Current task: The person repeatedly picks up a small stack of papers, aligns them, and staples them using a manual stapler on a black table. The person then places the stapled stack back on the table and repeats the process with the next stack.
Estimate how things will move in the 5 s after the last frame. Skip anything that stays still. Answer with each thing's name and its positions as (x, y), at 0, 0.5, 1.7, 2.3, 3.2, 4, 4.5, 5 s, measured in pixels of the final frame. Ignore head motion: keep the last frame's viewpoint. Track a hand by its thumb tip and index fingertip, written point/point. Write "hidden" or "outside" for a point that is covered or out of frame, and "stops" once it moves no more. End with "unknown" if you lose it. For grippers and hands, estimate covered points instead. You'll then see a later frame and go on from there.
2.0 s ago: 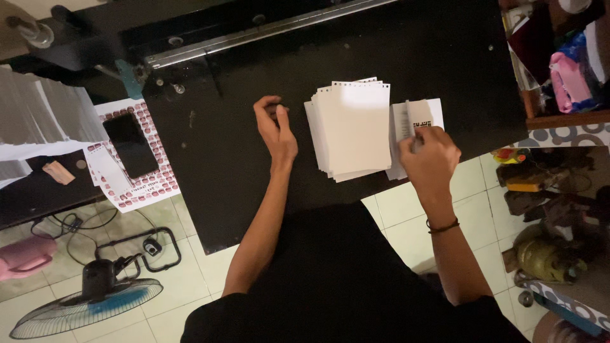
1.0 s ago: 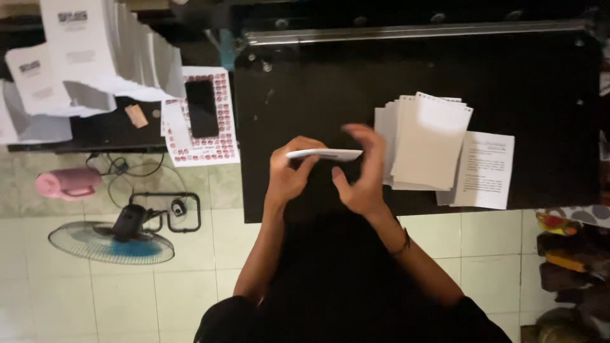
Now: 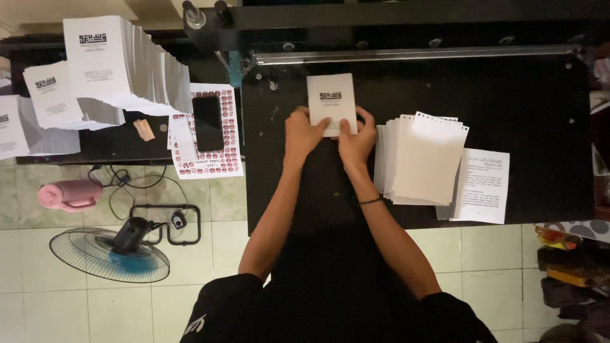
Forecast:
small paper stack with logo cover: (332, 104) (327, 83) (330, 82) (331, 135) (478, 154) (432, 156) stops
left hand: (330, 126)/(315, 120) (319, 118)/(320, 112) (321, 118)/(320, 115) (329, 148)/(315, 130) (372, 169)/(368, 158) (425, 142)/(415, 108) (360, 127)/(350, 118) (362, 127)/(353, 118)
right hand: (344, 127)/(359, 113) (340, 96)/(351, 84) (343, 110)/(355, 88) (339, 173)/(348, 160) (436, 183)/(461, 160) (445, 158)/(462, 134) (461, 189)/(480, 187) (464, 190)/(476, 187)

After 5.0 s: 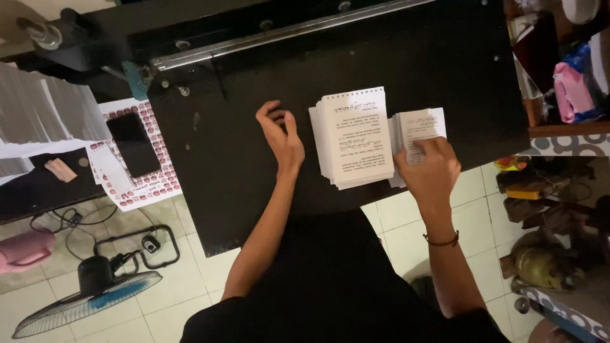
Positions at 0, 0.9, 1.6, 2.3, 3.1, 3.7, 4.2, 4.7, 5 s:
small stack of printed pages: (423, 139) (477, 138) (255, 173) (258, 117) (242, 76) (243, 77) (241, 76) (251, 122) (283, 161)
left hand: (287, 118)/(276, 110) (285, 131)/(287, 128) (259, 183)/(251, 183) (257, 143)/(240, 124) (242, 116)/(239, 111) (242, 117)/(241, 112) (241, 118)/(240, 114) (250, 137)/(232, 126) (267, 180)/(265, 161)
right hand: (404, 157)/(415, 152) (488, 152)/(487, 147) (263, 180)/(260, 171) (274, 143)/(281, 125) (258, 93)/(268, 75) (267, 106)/(274, 77) (267, 107)/(273, 77) (275, 157)/(284, 140) (304, 201)/(307, 170)

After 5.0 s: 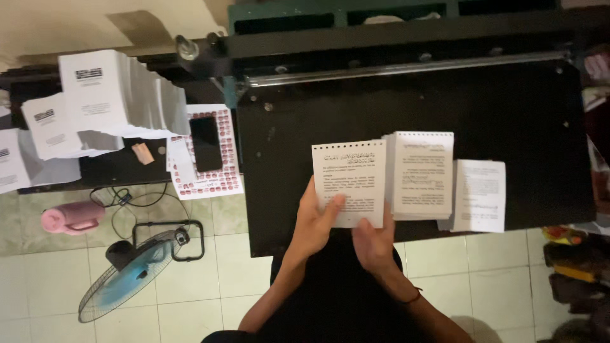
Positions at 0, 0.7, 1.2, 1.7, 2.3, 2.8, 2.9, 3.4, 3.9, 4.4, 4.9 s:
small stack of printed pages: (349, 183) (424, 173) stops
small stack of printed pages: (479, 195) (479, 195) (479, 188) (480, 189) (509, 191) (352, 192) (335, 189) (328, 175) (324, 120) (319, 101) (319, 100)
left hand: (341, 196)/(340, 179) (388, 199)/(380, 171) (369, 183)/(353, 160) (366, 182)/(351, 161) (363, 187)/(355, 170) (356, 214)/(350, 202) (337, 202)/(334, 200) (321, 184)/(318, 176) (324, 145)/(302, 133) (315, 137)/(316, 135) (315, 136)/(314, 136)
right hand: (361, 223)/(369, 195) (407, 221)/(437, 185) (456, 198)/(471, 195) (464, 199)/(470, 196) (501, 208)/(508, 195) (350, 245)/(365, 230) (346, 221)/(374, 207) (336, 186)/(337, 178) (338, 144)/(349, 129) (333, 120)/(342, 106) (335, 132)/(345, 106)

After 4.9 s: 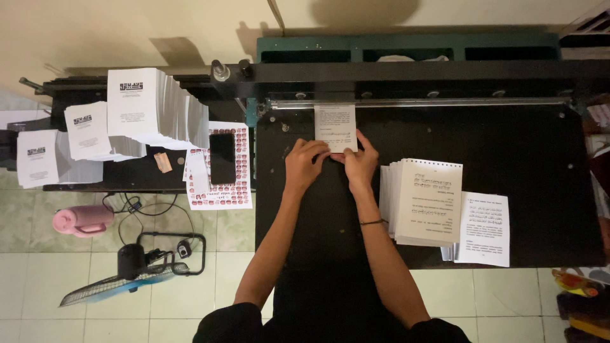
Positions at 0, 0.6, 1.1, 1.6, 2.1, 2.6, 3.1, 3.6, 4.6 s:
small stack of printed pages: (335, 127) (337, 128) (338, 175) (457, 229) (438, 199) stops
small stack of printed pages: (484, 229) (484, 229) (484, 229) (484, 229) (484, 229) (489, 222) (490, 222) (490, 222) (357, 227)
left hand: (329, 158)/(328, 158) (330, 159)/(327, 159) (337, 189)/(333, 185) (388, 228)/(377, 209) (396, 230)/(394, 201) (380, 212)/(369, 189) (377, 211)/(365, 189) (378, 210)/(365, 190) (356, 234)/(357, 232)
right hand: (348, 157)/(359, 134) (348, 154)/(362, 136) (348, 209)/(357, 197) (442, 260)/(463, 240) (482, 235)/(494, 221) (465, 232)/(479, 229) (466, 231)/(475, 229) (467, 231)/(475, 230) (351, 275)/(365, 260)

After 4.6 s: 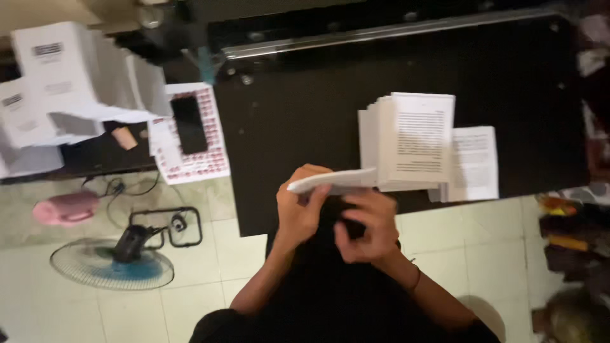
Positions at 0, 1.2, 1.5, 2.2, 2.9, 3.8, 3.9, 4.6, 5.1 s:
small stack of printed pages: (333, 181) (309, 104) (308, 90) (305, 72) (306, 75) (309, 89) (305, 120) (466, 164) (430, 140)
left hand: (332, 188)/(333, 186) (313, 135)/(303, 121) (306, 116)/(294, 113) (303, 110)/(305, 104) (298, 111)/(299, 108) (295, 114)/(268, 96) (307, 136)/(291, 127) (370, 173)/(350, 141) (392, 130)/(385, 102)
right hand: (332, 231)/(345, 214) (322, 132)/(329, 122) (320, 112)/(336, 95) (316, 90)/(328, 72) (321, 99)/(330, 74) (323, 119)/(334, 103) (324, 153)/(336, 137) (436, 202)/(463, 196) (468, 153)/(483, 129)

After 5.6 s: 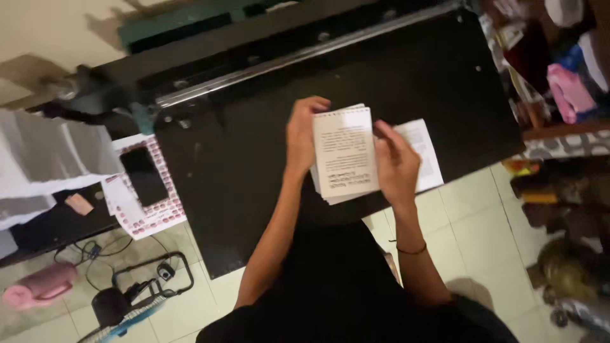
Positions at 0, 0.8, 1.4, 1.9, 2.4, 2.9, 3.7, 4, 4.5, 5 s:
small stack of printed pages: (419, 155) (412, 151) (473, 145) (253, 202) (275, 191) (253, 122) (245, 108) (242, 103) stops
left hand: (302, 113)/(326, 114) (281, 133)/(281, 129) (286, 152)/(289, 148) (255, 207)/(252, 210) (263, 197)/(259, 195) (252, 138)/(237, 135) (247, 151)/(245, 143) (239, 142)/(240, 138) stops
right hand: (377, 147)/(380, 131) (391, 167)/(405, 160) (472, 159)/(484, 161) (274, 219)/(285, 198) (277, 193)/(277, 190) (272, 143)/(277, 126) (262, 123)/(268, 108) (257, 116)/(263, 101) (266, 133)/(269, 110) (266, 132)/(267, 109)

